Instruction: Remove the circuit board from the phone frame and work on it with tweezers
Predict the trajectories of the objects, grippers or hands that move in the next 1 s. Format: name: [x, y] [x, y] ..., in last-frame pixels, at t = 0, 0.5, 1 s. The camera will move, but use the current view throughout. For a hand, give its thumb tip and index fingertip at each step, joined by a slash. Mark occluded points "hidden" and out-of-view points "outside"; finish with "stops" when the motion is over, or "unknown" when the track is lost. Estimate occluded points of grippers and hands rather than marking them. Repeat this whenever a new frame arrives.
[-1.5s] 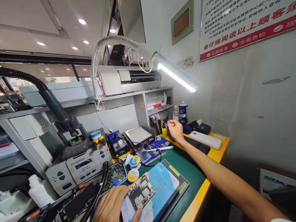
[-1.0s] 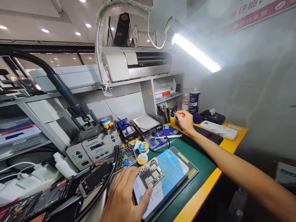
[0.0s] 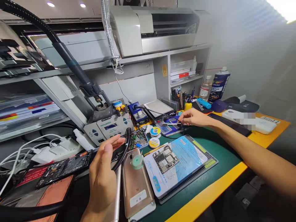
left hand: [107, 146]/[119, 137] [128, 148]/[132, 143] [141, 161]/[141, 157]

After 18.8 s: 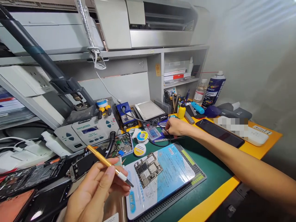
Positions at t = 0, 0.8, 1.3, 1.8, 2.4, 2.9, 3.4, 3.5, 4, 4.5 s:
gold-handled craft knife: [110, 166] [106, 168] [108, 170] [109, 171] [109, 173] [95, 168] [102, 172] [102, 171] [108, 175] [110, 176]
silver perforated tweezers: hidden hidden [162, 132] [149, 161] [149, 163] [155, 143] [150, 167] [155, 169] [151, 199] [152, 199]
left hand: [116, 168]/[116, 162] [114, 164]/[119, 162] [118, 163]/[122, 163] [121, 165]/[125, 169] [120, 166]/[125, 168] [108, 162]/[113, 161] [112, 164]/[115, 165] [112, 164]/[115, 164] [117, 166]/[118, 169] [118, 167]/[120, 170]
right hand: [164, 135]/[166, 133] [182, 129]/[182, 130] [157, 143]/[158, 137] [142, 175]/[141, 170] [142, 178]/[141, 174] [151, 155]/[149, 156] [144, 183]/[141, 184] [141, 186]/[138, 184] [140, 207]/[120, 220] [140, 206]/[120, 219]

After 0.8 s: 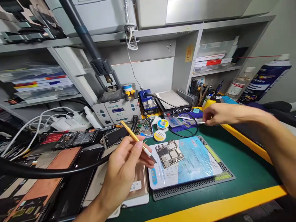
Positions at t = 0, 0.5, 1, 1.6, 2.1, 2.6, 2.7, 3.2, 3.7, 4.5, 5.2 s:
gold-handled craft knife: [138, 141] [140, 143] [141, 144] [141, 145] [129, 138] [134, 143] [134, 142] [139, 146] [141, 147] [144, 142] [151, 149]
silver perforated tweezers: hidden [194, 119] [176, 145] [175, 147] [185, 129] [181, 149] [186, 152] [184, 176] [185, 176] [194, 159] [200, 154]
left hand: [143, 140]/[144, 140] [146, 141]/[147, 142] [148, 143]/[150, 147] [147, 143]/[150, 146] [135, 139]/[138, 138] [137, 141]/[140, 142] [137, 141]/[141, 142] [141, 143]/[144, 146] [142, 144]/[145, 147] [150, 149]/[148, 158] [153, 154]/[155, 154]
right hand: [208, 123]/[208, 125] [187, 130]/[187, 124] [168, 156]/[167, 151] [168, 158]/[167, 154] [179, 139]/[176, 140] [172, 162]/[169, 162] [169, 164]/[165, 161] [167, 180]/[152, 183] [167, 180]/[153, 183] [171, 164]/[162, 161] [173, 162]/[169, 157]

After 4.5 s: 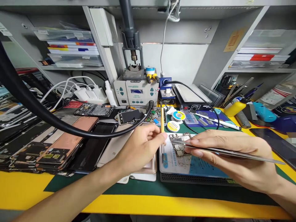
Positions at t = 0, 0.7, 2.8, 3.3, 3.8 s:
gold-handled craft knife: [163, 126] [168, 135] [177, 144] stops
silver perforated tweezers: [231, 153] [237, 150] [248, 176] [250, 178] [250, 192]
right hand: [194, 153]/[188, 147] [198, 151]/[195, 145] [213, 158]/[213, 156] [214, 159]/[211, 156] [216, 166]/[208, 167]

